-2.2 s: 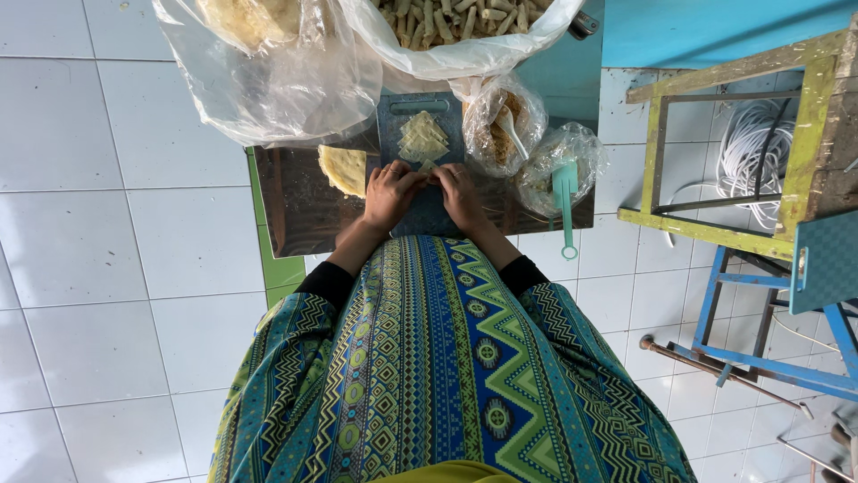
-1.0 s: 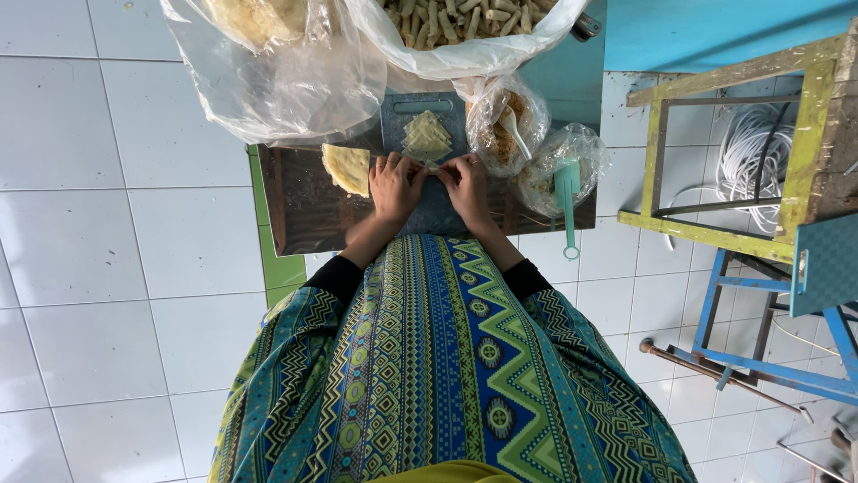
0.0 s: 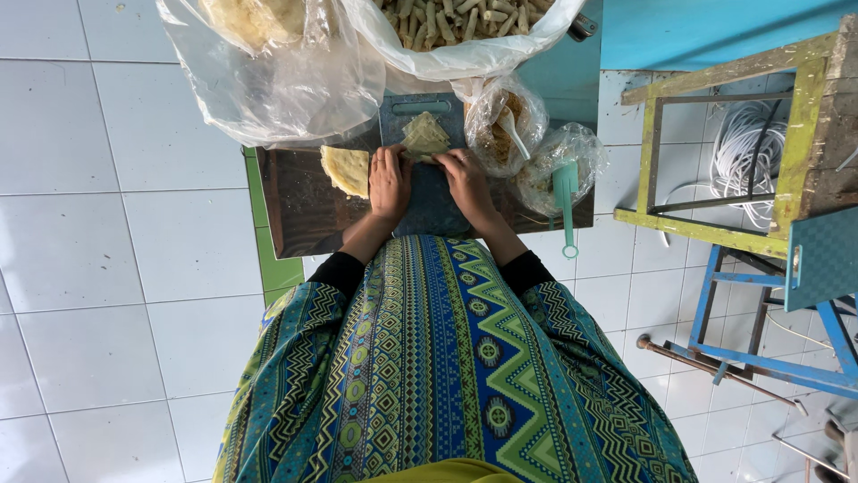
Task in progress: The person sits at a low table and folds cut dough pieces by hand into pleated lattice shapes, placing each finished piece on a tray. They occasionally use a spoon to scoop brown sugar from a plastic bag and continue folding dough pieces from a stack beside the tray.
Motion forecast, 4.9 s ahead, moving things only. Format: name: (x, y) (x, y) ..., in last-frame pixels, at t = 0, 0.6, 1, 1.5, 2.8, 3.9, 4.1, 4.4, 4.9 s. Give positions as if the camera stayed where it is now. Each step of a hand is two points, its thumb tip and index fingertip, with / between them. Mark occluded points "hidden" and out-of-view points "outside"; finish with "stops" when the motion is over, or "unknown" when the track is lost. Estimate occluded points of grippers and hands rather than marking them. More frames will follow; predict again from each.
white plastic spoon: (512, 131) (512, 131) (512, 131) (512, 131) (511, 126) (461, 171) (439, 175) (427, 166) (424, 163)
thin dough wrapper: hidden (426, 136) (422, 134) (429, 172) (437, 169) (421, 167) (413, 166) stops
left hand: (411, 155)/(403, 145) (405, 146)/(401, 140) (405, 148)/(404, 134) (406, 153)/(403, 139) (433, 162)/(423, 151) (403, 177)/(402, 185) (390, 174)/(407, 156) (384, 166)/(387, 138) (398, 165)/(390, 144)
right hand: (440, 165)/(433, 152) (493, 85)/(497, 76) (422, 143)/(423, 136) (437, 175)/(441, 167) (512, 139)/(520, 134) (477, 189)/(476, 182) (455, 188)/(454, 182) (444, 177)/(445, 172) (443, 182)/(446, 174)

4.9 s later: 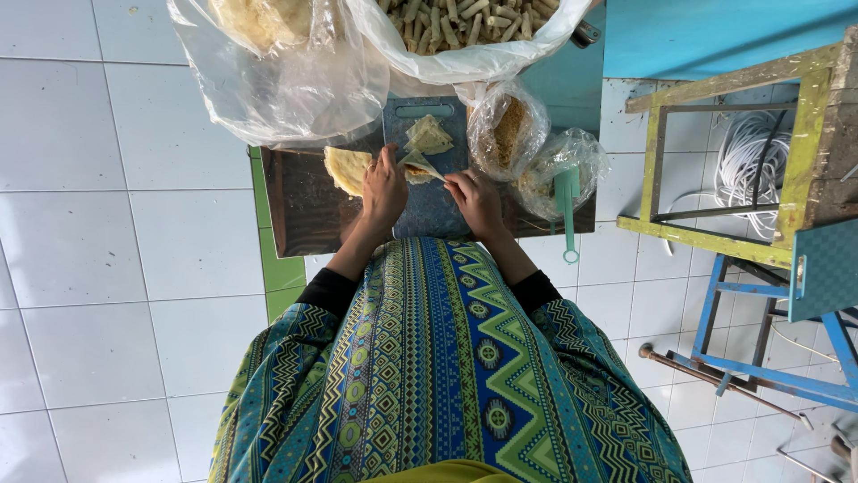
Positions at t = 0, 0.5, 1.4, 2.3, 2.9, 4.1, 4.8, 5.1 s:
white plastic spoon: (426, 166) (433, 167) (523, 130) stops
left hand: (401, 168)/(393, 148) (400, 173)/(396, 151) (403, 187)/(406, 176) (407, 179)/(408, 175) (412, 176)/(405, 171) (411, 171)/(409, 167) (410, 176)/(409, 172) (413, 163)/(402, 156)
right hand: (446, 185)/(448, 178) (451, 182)/(452, 174) (431, 177)/(441, 167) (417, 188)/(420, 173) (412, 169)/(422, 166) (420, 168)/(422, 163) (421, 171)/(423, 165) (424, 165)/(423, 158)

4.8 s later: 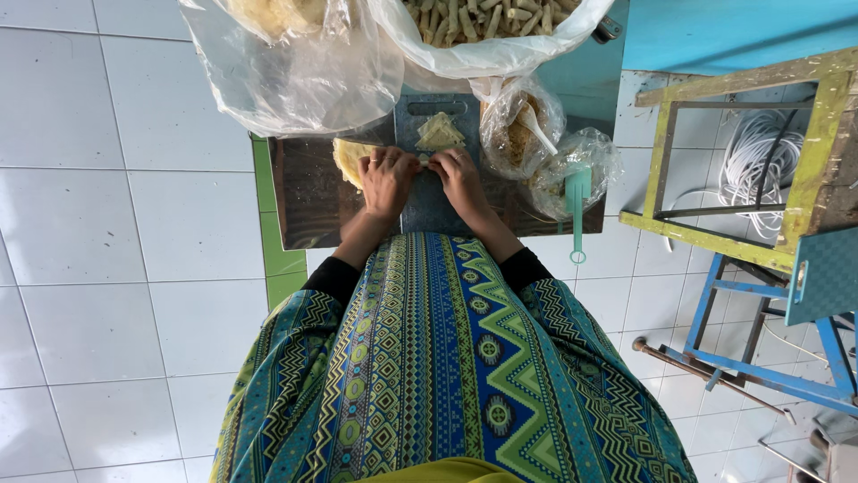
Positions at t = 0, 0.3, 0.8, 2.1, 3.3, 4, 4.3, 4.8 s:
white plastic spoon: (535, 126) (535, 126) (535, 126) (529, 123) (503, 138) (444, 136) (477, 130) (524, 137)
left hand: (416, 166)/(415, 162) (419, 153)/(409, 145) (411, 141)/(410, 133) (429, 140)/(416, 123) (416, 132)/(419, 116) (417, 128)/(416, 115) (419, 133)/(414, 114) (417, 144)/(422, 122)
right hand: (428, 161)/(430, 156) (431, 156)/(430, 148) (432, 160)/(424, 143) (526, 133)/(536, 124) (506, 150)/(509, 141) (465, 152)/(463, 142) (489, 149)/(492, 142) (485, 147)/(487, 138)

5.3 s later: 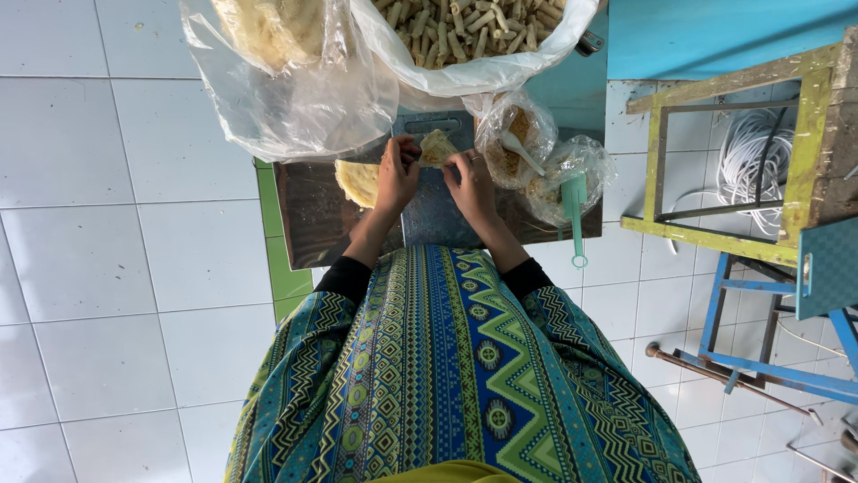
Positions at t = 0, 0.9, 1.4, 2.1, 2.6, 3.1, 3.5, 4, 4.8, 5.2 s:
left hand: (416, 157)/(412, 132) (422, 156)/(416, 133) (421, 159)/(418, 137) (423, 158)/(430, 148) (431, 141)/(424, 140) (432, 156)/(429, 147) (429, 141)/(423, 142) (428, 149)/(426, 144) (427, 141)/(429, 138) (427, 120)/(413, 118)
right hand: (441, 165)/(450, 157) (439, 150)/(451, 145) (448, 146)/(459, 144) (451, 154)/(447, 145) (439, 143)/(441, 136) (437, 156)/(443, 146) (439, 138)/(445, 134) (436, 146)/(437, 139) (440, 136)/(440, 131) (444, 131)/(439, 125)

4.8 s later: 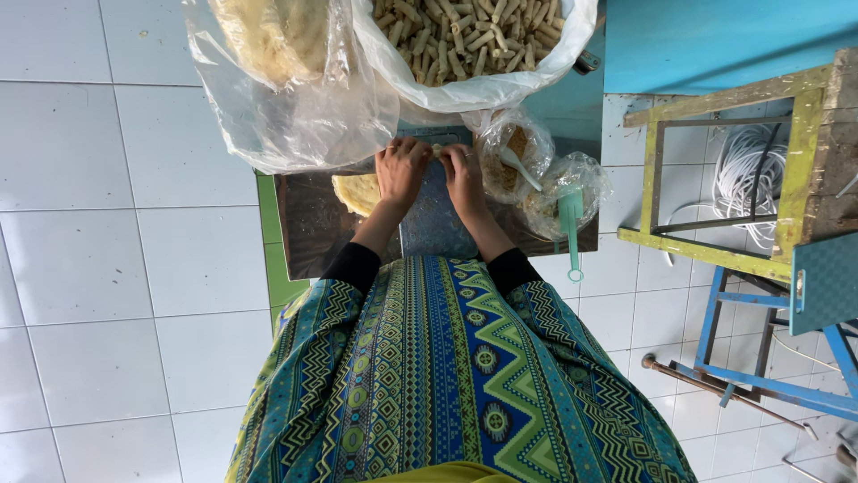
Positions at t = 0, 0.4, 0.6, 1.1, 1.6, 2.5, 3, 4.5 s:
stack of pale dough wrappers: (357, 193) (357, 193) (357, 193) (357, 193) (357, 193) (373, 190) (400, 189) (376, 202)
left hand: (426, 153)/(428, 150) (427, 132)/(413, 129) (414, 142)/(407, 135) (434, 158)/(421, 145) (413, 163)/(397, 147) (383, 186)/(353, 173) (386, 185)/(398, 180) (368, 197)/(373, 192)
right hand: (439, 148)/(440, 143) (443, 143)/(438, 137) (444, 146)/(438, 131) (443, 164)/(447, 152) (452, 153)/(447, 152) (412, 189)/(412, 168) (414, 200)/(414, 183) (477, 157)/(469, 149)

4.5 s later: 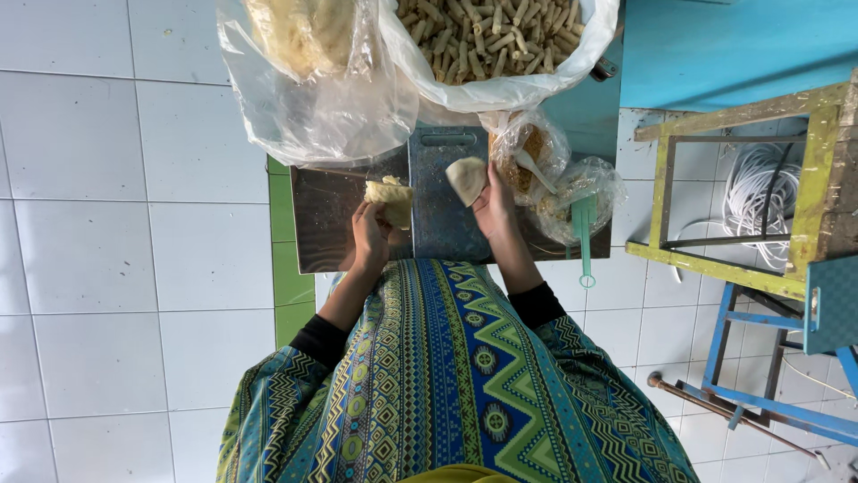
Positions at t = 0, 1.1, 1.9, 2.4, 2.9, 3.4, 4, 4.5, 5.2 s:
stack of pale dough wrappers: (389, 201) (396, 198) (409, 186) (411, 194) (410, 198) (412, 196) (402, 195) (403, 192) (413, 185)
thin dough wrapper: (466, 178) (454, 167) stops
thin dough wrapper: hidden hidden (420, 193) (440, 187) (451, 179) (460, 169) (456, 167) (452, 173) (459, 168)
left hand: (379, 199)/(383, 194) (386, 197)/(391, 187) (414, 196)/(421, 189) (405, 194)/(415, 191) (401, 197)/(410, 197) (400, 194)/(409, 198) (392, 192)/(401, 194) (393, 192)/(402, 189) (422, 197)/(426, 192)
right hand: (489, 162)/(482, 155) (458, 189)/(445, 172) (429, 196)/(427, 189) (470, 167)/(455, 172) (463, 174)/(466, 162) (476, 161)/(479, 149) (467, 189)/(448, 178) (468, 179)/(465, 166) (434, 192)/(433, 185)

